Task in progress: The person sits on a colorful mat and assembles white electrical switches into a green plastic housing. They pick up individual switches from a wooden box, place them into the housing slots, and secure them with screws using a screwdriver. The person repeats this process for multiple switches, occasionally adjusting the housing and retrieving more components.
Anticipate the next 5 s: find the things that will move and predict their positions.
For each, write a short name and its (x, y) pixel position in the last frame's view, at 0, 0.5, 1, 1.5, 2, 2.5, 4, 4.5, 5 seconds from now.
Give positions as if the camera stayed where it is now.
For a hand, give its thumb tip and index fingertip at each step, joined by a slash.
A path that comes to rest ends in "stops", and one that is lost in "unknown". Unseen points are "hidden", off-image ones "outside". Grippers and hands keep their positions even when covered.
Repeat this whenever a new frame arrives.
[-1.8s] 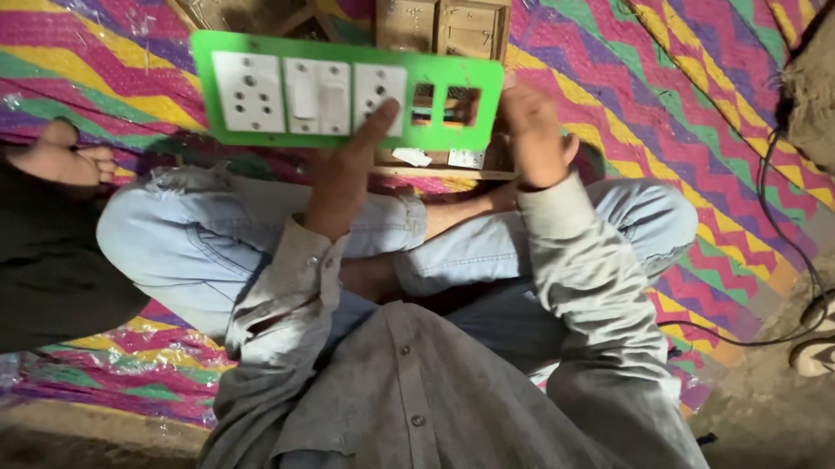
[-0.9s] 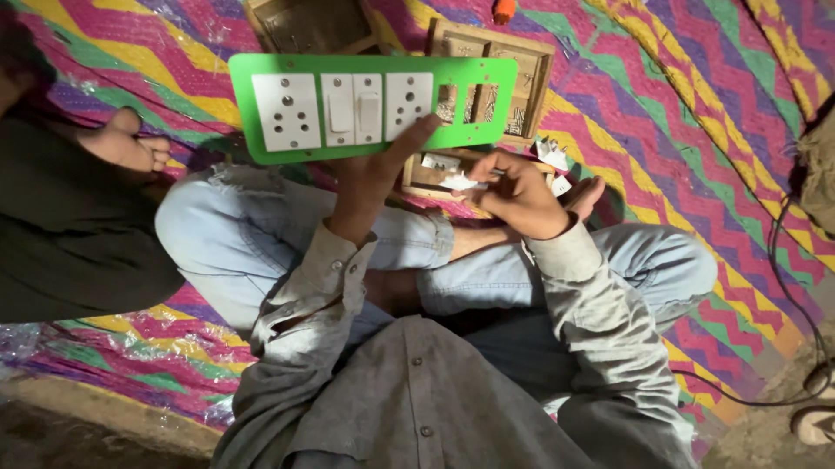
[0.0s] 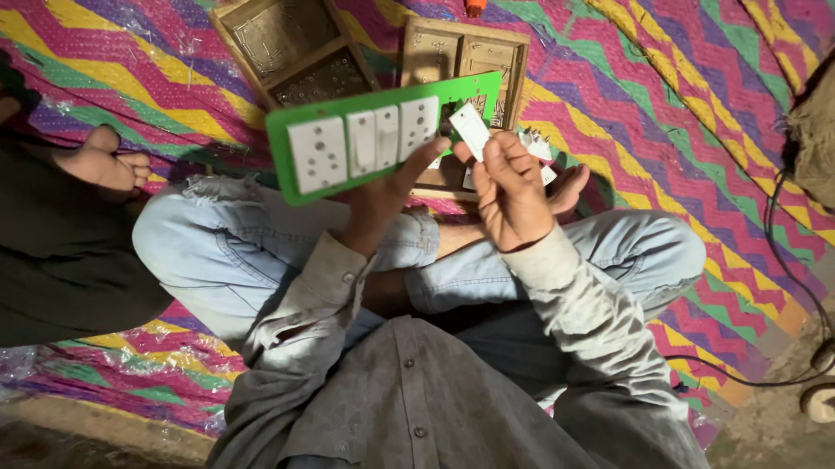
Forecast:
green switchboard plate: (385, 134) (392, 152) (390, 147) (369, 127) (341, 122) (357, 127) (362, 133) (466, 119) (454, 153)
white rocker switch: (470, 130) (461, 138) (460, 131) (428, 121) (416, 115) (434, 121) (437, 120) (505, 122) (487, 152)
left hand: (438, 151)/(427, 135) (445, 170)/(451, 154) (443, 161)/(438, 143) (415, 138)/(399, 124) (404, 143)/(391, 133) (411, 151)/(422, 134) (426, 152)/(418, 125) (483, 207)/(462, 167) (475, 194)/(474, 129)
right hand: (499, 149)/(492, 141) (484, 152)/(476, 154) (457, 167)/(471, 147) (493, 158)/(494, 154) (492, 103)/(493, 102) (531, 45)/(533, 46) (450, 93)/(480, 62) (574, 82)/(555, 114) (583, 88)/(540, 129)

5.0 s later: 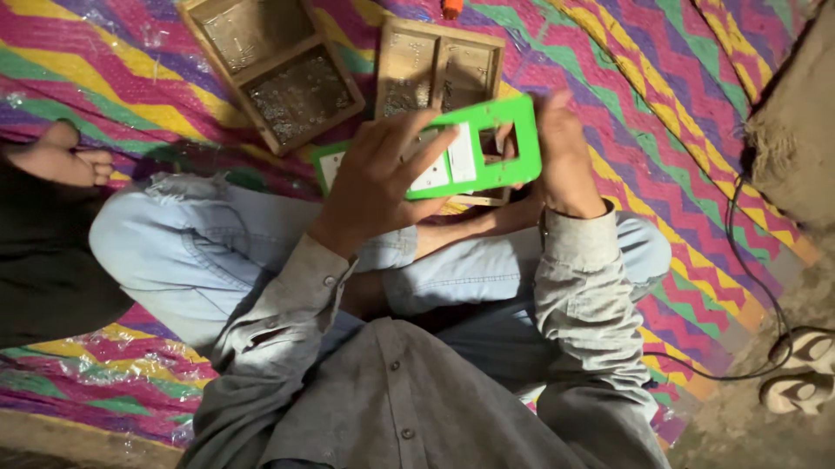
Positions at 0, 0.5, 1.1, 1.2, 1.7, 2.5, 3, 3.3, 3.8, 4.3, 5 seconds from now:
green switchboard plate: (428, 154) (272, 86) (322, 89) (331, 87) (368, 102) (373, 104) (375, 105) (374, 106) (380, 109) (349, 99) (350, 98)
white rocker switch: (461, 152) (245, 33) (315, 45) (325, 49) (366, 67) (372, 71) (376, 72) (375, 72) (380, 77) (345, 64) (346, 63)
left hand: (449, 194)/(447, 130) (222, 71)/(277, 32) (279, 78)/(341, 49) (287, 74)/(351, 48) (327, 88)/(385, 94) (328, 93)/(388, 98) (334, 95)/(388, 98) (335, 97)/(384, 99) (333, 98)/(393, 102) (302, 87)/(370, 86) (301, 86)/(365, 81)
right hand: (553, 92)/(512, 131) (416, 88)/(414, 75) (428, 55)/(432, 50) (446, 40)/(455, 40) (399, 80)/(404, 59) (397, 81)/(404, 63) (402, 82)/(402, 61) (398, 81)/(405, 63) (391, 87)/(408, 57) (374, 99)/(376, 69) (379, 96)/(386, 82)

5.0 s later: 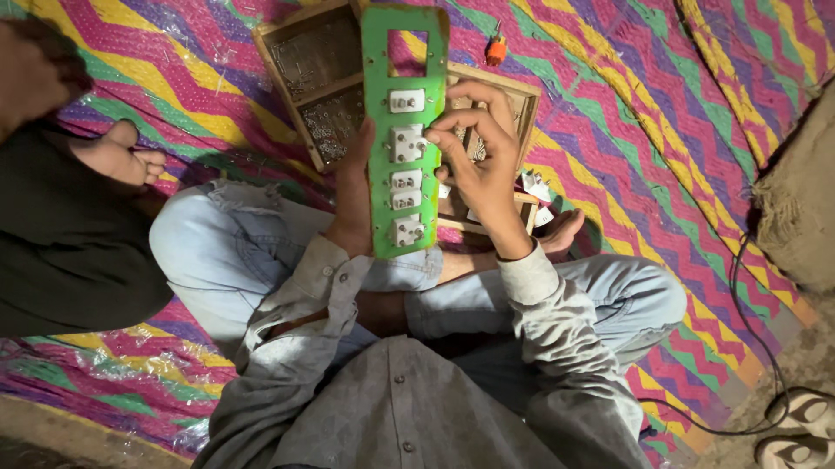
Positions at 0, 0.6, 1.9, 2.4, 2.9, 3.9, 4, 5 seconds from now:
green switchboard plate: (404, 132) (407, 132) (429, 181) (429, 181) (429, 181) (414, 148) (429, 148) (521, 167)
white rocker switch: (406, 100) (411, 99) (431, 161) (430, 160) (431, 162) (411, 125) (418, 122) (450, 178)
left hand: (363, 117)/(419, 117) (372, 121)/(417, 106) (442, 158)/(439, 134) (440, 157)/(439, 137) (439, 156)/(438, 137) (409, 136)/(359, 94) (434, 144)/(395, 95) (471, 215)/(449, 166)
right hand: (430, 132)/(440, 120) (437, 126)/(456, 85) (484, 155)/(482, 146) (498, 136)/(503, 128) (479, 170)/(475, 161) (450, 175)/(445, 178) (464, 169)/(461, 172) (623, 126)/(605, 117)

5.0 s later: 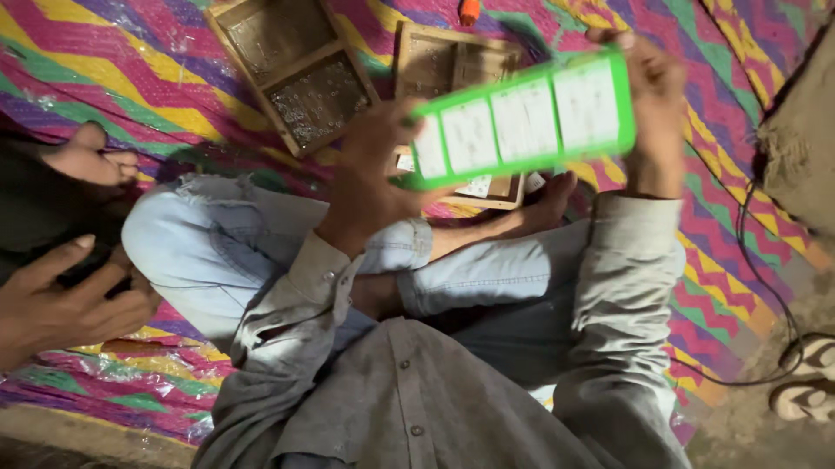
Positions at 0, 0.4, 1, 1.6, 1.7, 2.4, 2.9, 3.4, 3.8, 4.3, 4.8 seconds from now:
green switchboard plate: (502, 128) (306, 44) (331, 40) (347, 47) (346, 46) (317, 71) (309, 68) (320, 28) (314, 44) (320, 65) (325, 67)
white rocker switch: (429, 147) (323, 84) (348, 87) (363, 96) (362, 95) (333, 101) (326, 102) (351, 100) (334, 92) (333, 87) (338, 92)
white five-pin socket: (475, 185) (475, 185) (475, 185) (475, 185) (475, 185) (475, 185) (475, 185) (475, 185) (475, 185) (475, 185) (459, 180)
left hand: (453, 183)/(423, 134) (313, 94)/(315, 80) (304, 91)/(349, 67) (310, 96)/(357, 81) (306, 91)/(355, 76) (272, 102)/(322, 79) (262, 105)/(312, 77) (298, 97)/(345, 74) (285, 95)/(331, 67) (272, 100)/(318, 54) (265, 105)/(333, 59)
right hand: (608, 73)/(588, 65) (422, 92)/(424, 79) (431, 66)/(436, 62) (389, 96)/(388, 79) (388, 97)/(386, 81) (366, 126)/(378, 103) (357, 132)/(368, 104) (370, 118)/(386, 87) (415, 112)/(436, 98) (475, 181)/(489, 165) (460, 188)/(474, 166)

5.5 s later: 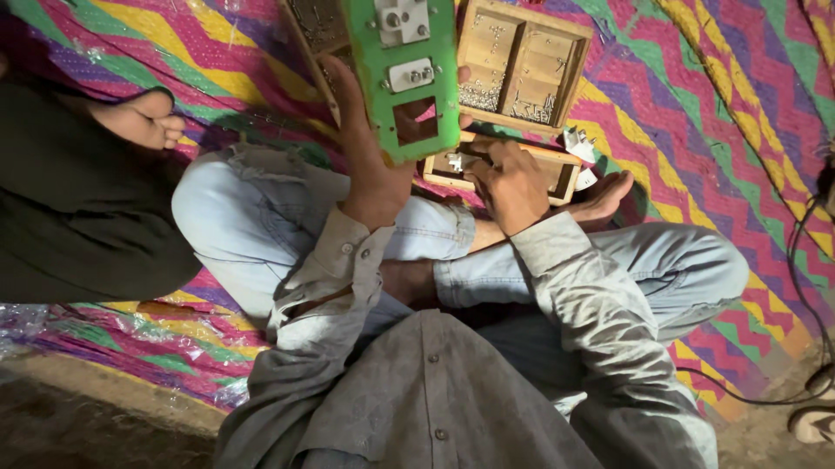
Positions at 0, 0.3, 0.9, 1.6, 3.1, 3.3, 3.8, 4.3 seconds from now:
green switchboard plate: (402, 33) (408, 19) (390, 23) (385, 34) (431, 36) (429, 24) (464, 17) (454, 5)
white rocker switch: (411, 74) (417, 76) (400, 78) (399, 80) (435, 91) (435, 89) (456, 104) (451, 97)
white rocker switch: (455, 162) (460, 162) (505, 166) hidden (612, 160) (561, 174) (533, 83) (533, 83)
white five-pin socket: hidden hidden hidden hidden (641, 113) (569, 127) (600, 28) outside
white five-pin socket: (579, 145) (579, 145) (579, 145) (571, 139) hidden (548, 107) hidden hidden
left hand: (330, 73)/(425, 46) (336, 68)/(422, 45) (322, 72)/(389, 31) (324, 73)/(403, 49) (372, 81)/(439, 53) (376, 88)/(414, 71) (408, 96)/(466, 81) (404, 86)/(442, 77)
right hand: (474, 179)/(470, 166) (478, 170)/(476, 152) (506, 174)/(507, 146) (584, 139)/(602, 112) (675, 92)/(641, 74) (610, 102)/(564, 97) unknown

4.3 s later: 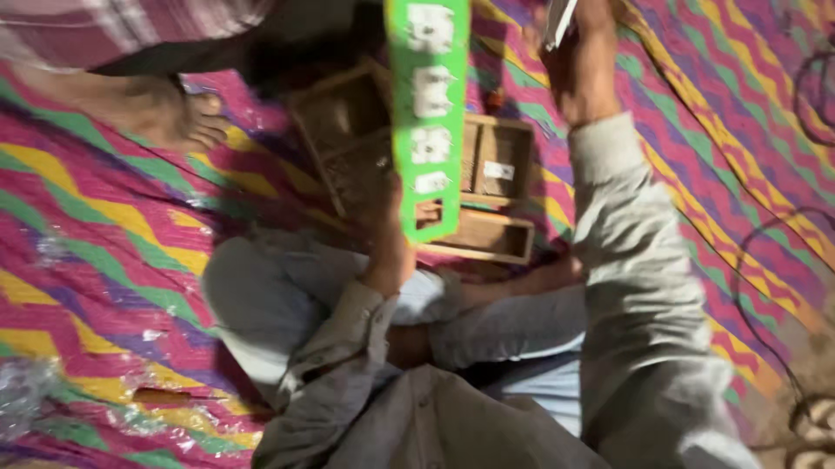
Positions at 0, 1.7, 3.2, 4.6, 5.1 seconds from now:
green switchboard plate: (428, 115) (431, 147) (412, 170) (362, 174) (353, 168)
white rocker switch: (431, 182) (426, 199) (458, 211) (424, 175) (409, 167)
white five-pin socket: (561, 21) hidden (548, 196) (455, 178) (445, 168)
left hand: (391, 175)/(422, 167) (392, 195)/(405, 190) (448, 212)/(430, 184) (412, 184)/(373, 159) (396, 178)/(347, 155)
right hand: outside/(564, 0) (541, 72)/(537, 83) (563, 209)/(555, 169) (541, 180)/(539, 178) (488, 186)/(483, 179)

